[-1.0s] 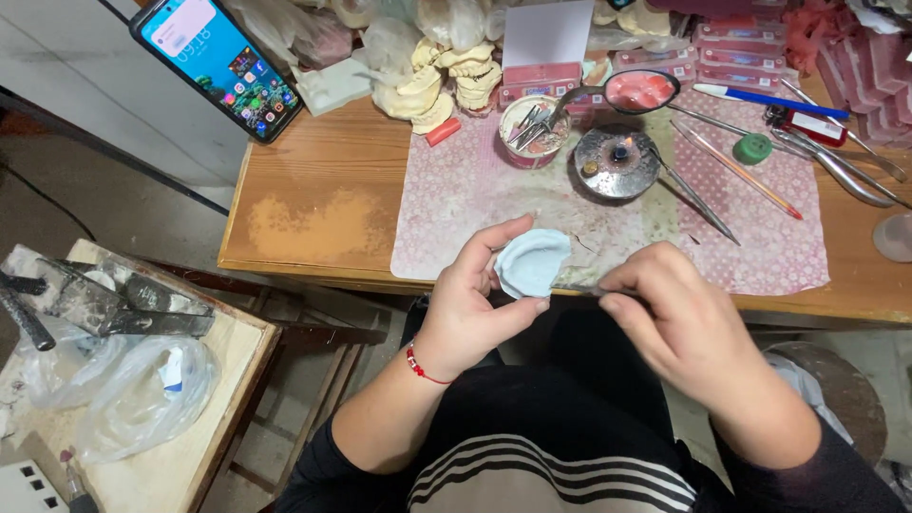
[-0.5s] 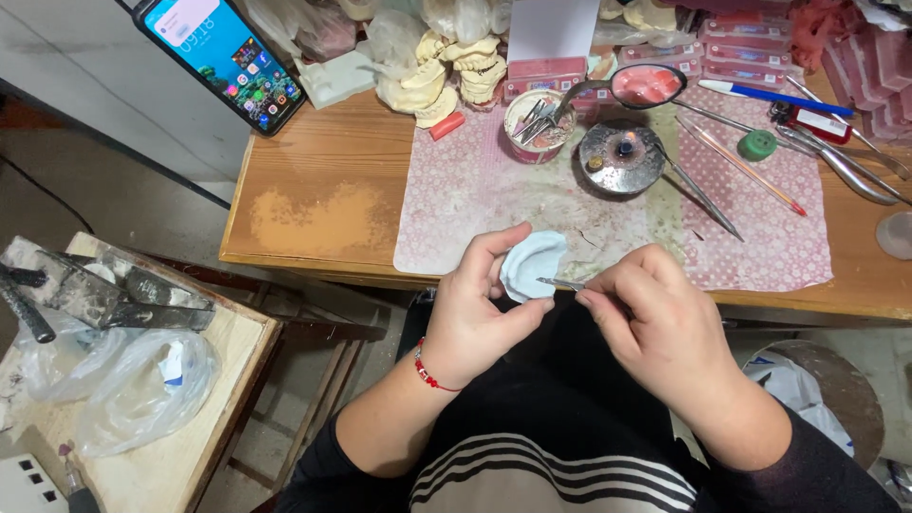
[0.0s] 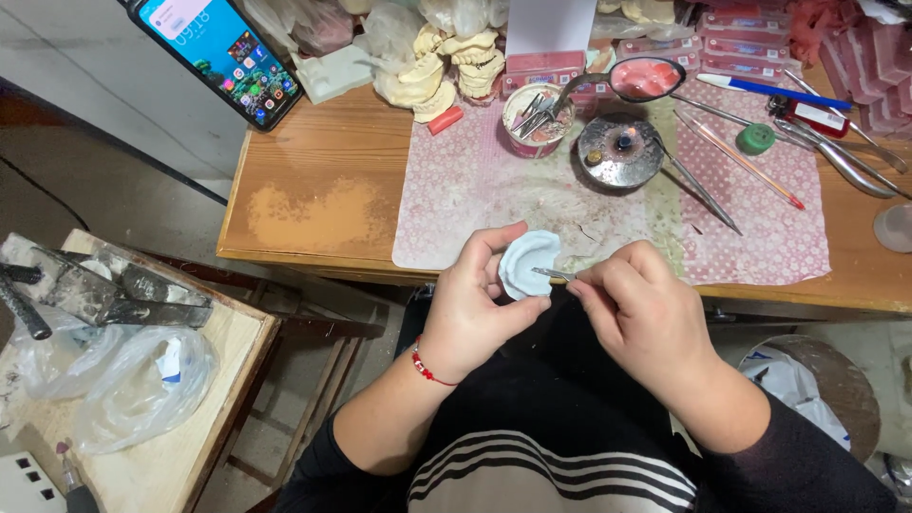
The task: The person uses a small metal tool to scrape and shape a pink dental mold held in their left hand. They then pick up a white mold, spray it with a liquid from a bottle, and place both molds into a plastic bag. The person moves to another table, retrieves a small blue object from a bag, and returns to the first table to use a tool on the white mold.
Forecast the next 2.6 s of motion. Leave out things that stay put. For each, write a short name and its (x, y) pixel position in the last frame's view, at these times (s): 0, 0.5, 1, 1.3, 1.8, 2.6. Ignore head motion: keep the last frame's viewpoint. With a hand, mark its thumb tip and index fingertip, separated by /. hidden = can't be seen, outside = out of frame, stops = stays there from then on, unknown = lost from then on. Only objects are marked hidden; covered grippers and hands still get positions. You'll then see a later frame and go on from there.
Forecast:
pale blue dental mold: (529, 265) (532, 272) (538, 283) (491, 251) (240, 294) (498, 225)
left hand: (544, 304)/(524, 232) (540, 314)/(535, 230) (533, 318)/(545, 244) (480, 276)/(511, 257) (285, 329)/(198, 258) (481, 228)/(490, 188)
right hand: (580, 286)/(586, 283) (595, 273)/(608, 271) (592, 280)/(606, 278) (629, 256)/(635, 261) (463, 285)/(479, 293) unknown

